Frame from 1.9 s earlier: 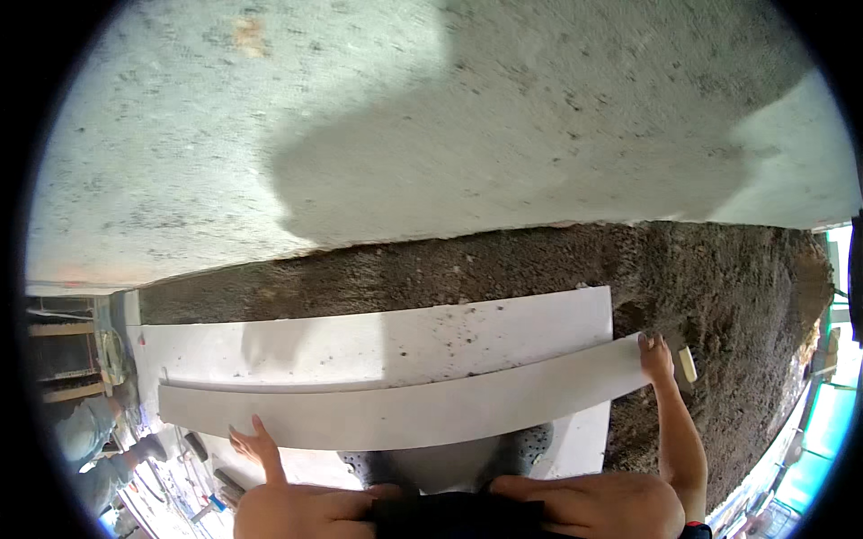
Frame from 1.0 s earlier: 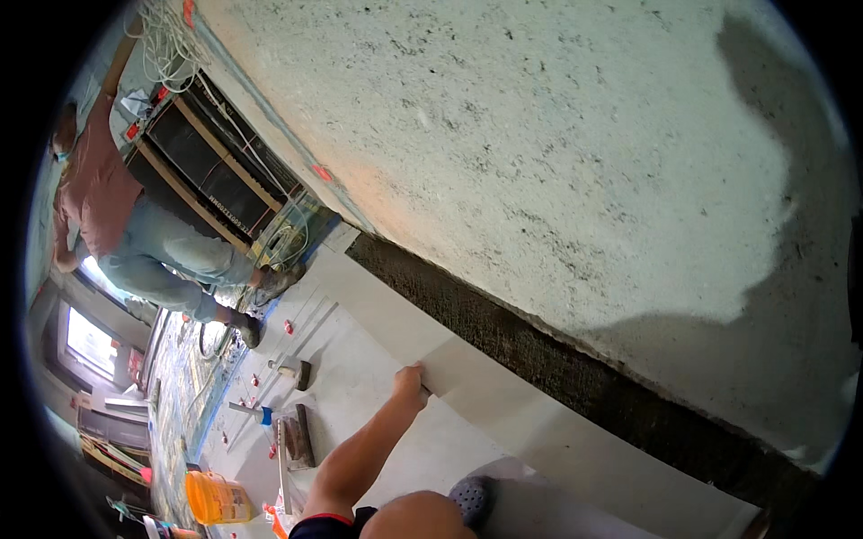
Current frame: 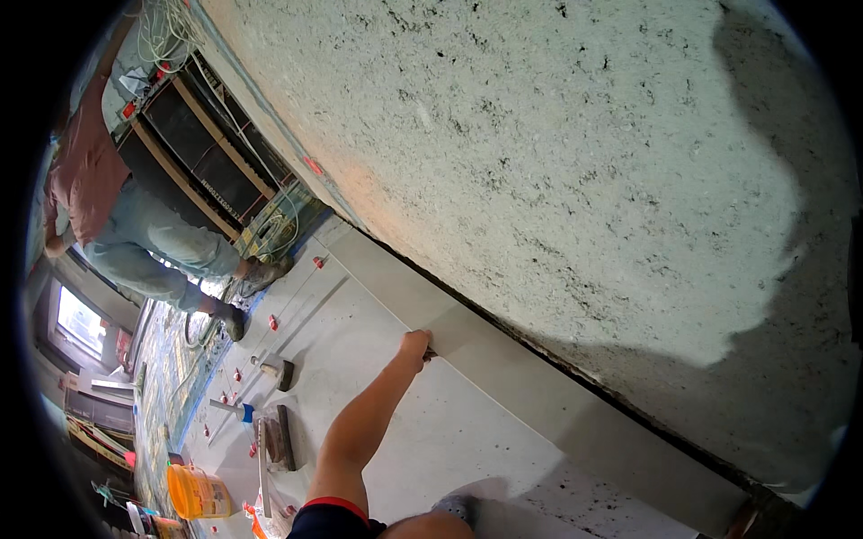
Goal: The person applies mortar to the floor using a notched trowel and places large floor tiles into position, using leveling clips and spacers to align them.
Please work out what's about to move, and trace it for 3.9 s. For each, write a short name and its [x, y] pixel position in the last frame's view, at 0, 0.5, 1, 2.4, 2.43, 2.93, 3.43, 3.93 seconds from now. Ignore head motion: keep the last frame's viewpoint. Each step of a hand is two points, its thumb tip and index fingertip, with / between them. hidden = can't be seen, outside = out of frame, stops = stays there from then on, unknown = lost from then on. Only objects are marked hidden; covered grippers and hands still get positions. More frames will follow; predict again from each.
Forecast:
long narrow gray tile: [485, 358] [487, 353] [489, 349] [491, 351] [492, 352] [569, 408] [588, 418] [593, 420]
left hand: [429, 330]/[431, 339] [430, 335]/[432, 337] [429, 333]/[432, 334] [467, 365]/[460, 375] [467, 366]/[459, 374] [457, 365]/[447, 378] stops
right hand: [736, 507]/[748, 499] [744, 495]/[747, 494] [743, 489]/[745, 489] [739, 482]/[742, 478] [739, 482]/[742, 478] [725, 483]/[726, 485] [721, 477]/[723, 479] [713, 480]/[726, 482]

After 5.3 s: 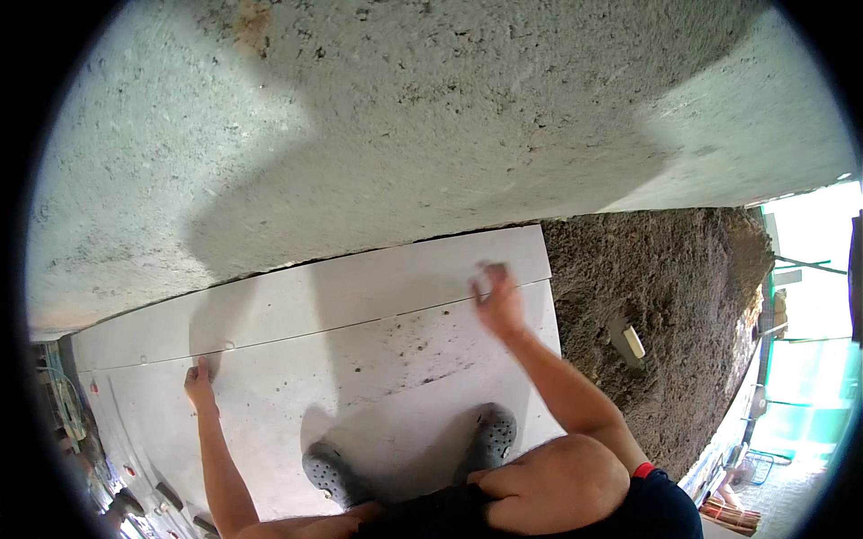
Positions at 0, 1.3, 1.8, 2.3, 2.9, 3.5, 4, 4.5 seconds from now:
long narrow gray tile: [330, 292] [164, 358] [159, 455] [173, 532] outside [309, 474] [209, 464] hidden
left hand: [199, 359]/[207, 372] [171, 351]/[179, 339] [157, 447]/[172, 414] [165, 494]/[173, 489] [155, 501]/[166, 499] [132, 496]/[134, 494] [156, 454]/[140, 435] [142, 432]/[155, 415]
right hand: [480, 283]/[487, 266] [573, 236]/[575, 235] [614, 267]/[616, 258] [640, 261]/[628, 254] [653, 257]/[625, 245] [639, 309]/[592, 298] [403, 439]/[389, 411] [414, 414]/[397, 380]

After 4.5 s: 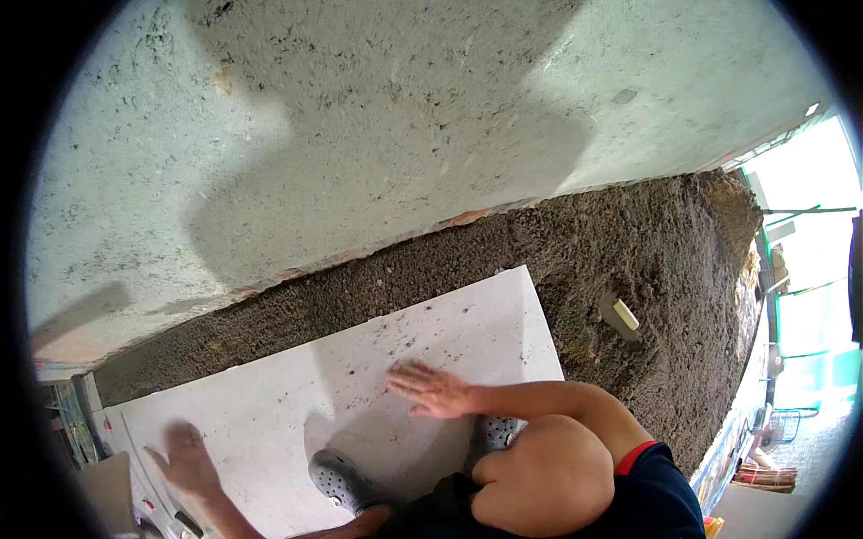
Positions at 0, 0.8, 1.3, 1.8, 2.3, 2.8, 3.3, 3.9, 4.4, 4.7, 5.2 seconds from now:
left hand: [152, 447]/[164, 429] [287, 413]/[312, 426] [303, 415]/[322, 427] [302, 395]/[279, 378] [319, 408]/[288, 381] [418, 439]/[414, 407] [393, 436]/[386, 416] [386, 427]/[380, 413] [304, 458]/[296, 436] [310, 515]/[282, 504] [456, 538]/outside
right hand: [412, 411]/[391, 379] [410, 344]/[399, 323] [419, 306]/[420, 300] [409, 403]/[393, 385] [397, 368]/[390, 343] [471, 323]/[472, 305] [384, 324]/[381, 319] [387, 316]/[384, 314] [369, 371]/[364, 353] [330, 401]/[309, 375] [333, 393]/[312, 357]

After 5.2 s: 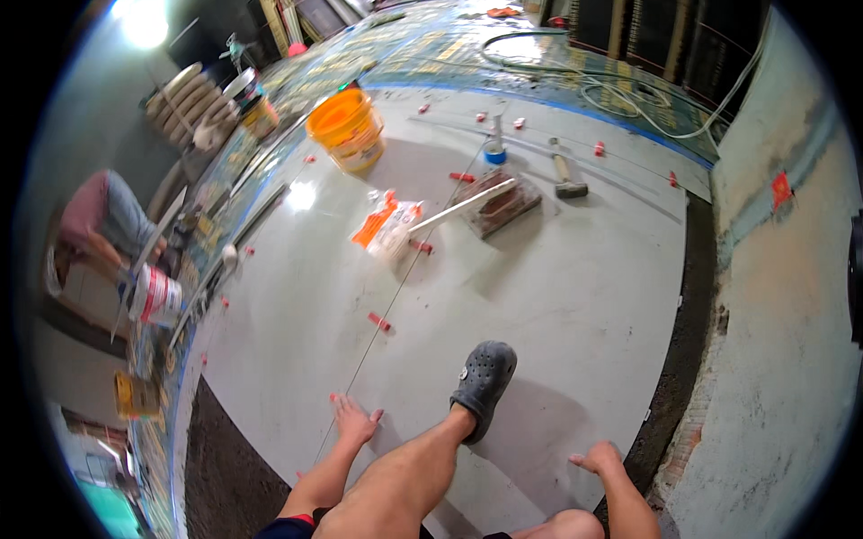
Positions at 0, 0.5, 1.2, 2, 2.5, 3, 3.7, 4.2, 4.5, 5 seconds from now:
left hand: [377, 409]/[346, 395] [388, 445]/[368, 421] [364, 476]/[327, 452] [297, 494]/[284, 492] [311, 499]/[308, 495] [310, 492]/[309, 490] [315, 499]/[312, 495] [321, 498]/[320, 496] [314, 498]/[313, 496] [308, 497]/[307, 496]
right hand: [570, 459]/[599, 459] [583, 455]/[609, 456] [557, 431]/[591, 424] [524, 399]/[559, 396] [482, 373]/[513, 360] [477, 377]/[502, 362] [479, 380]/[513, 368] [492, 367]/[537, 347] [500, 356]/[539, 354] [505, 352]/[541, 351]

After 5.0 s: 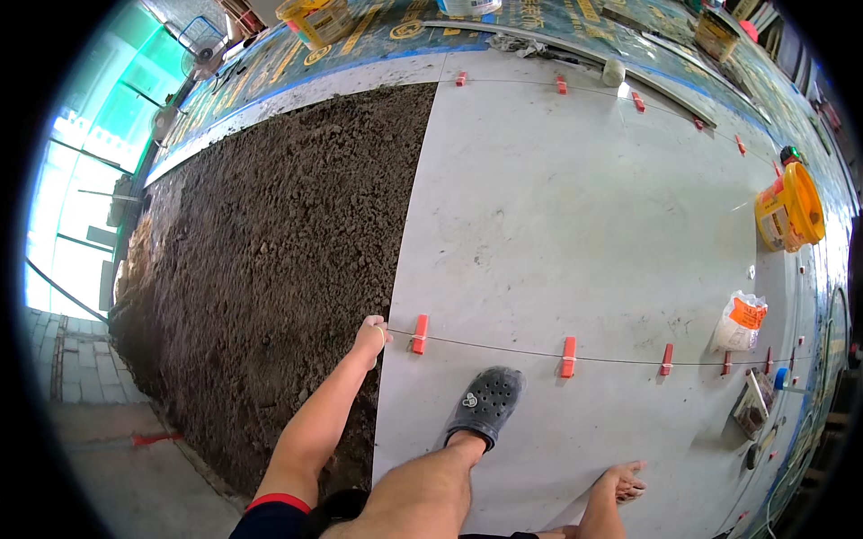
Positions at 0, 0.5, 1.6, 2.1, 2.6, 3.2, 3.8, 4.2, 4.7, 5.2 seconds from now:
left hand: [387, 329]/[382, 318] [379, 343]/[381, 324] [387, 338]/[380, 325] [390, 332]/[378, 318] [392, 333]/[380, 322] [408, 342]/[401, 326] [414, 359]/[400, 333] [432, 352]/[415, 327] stops

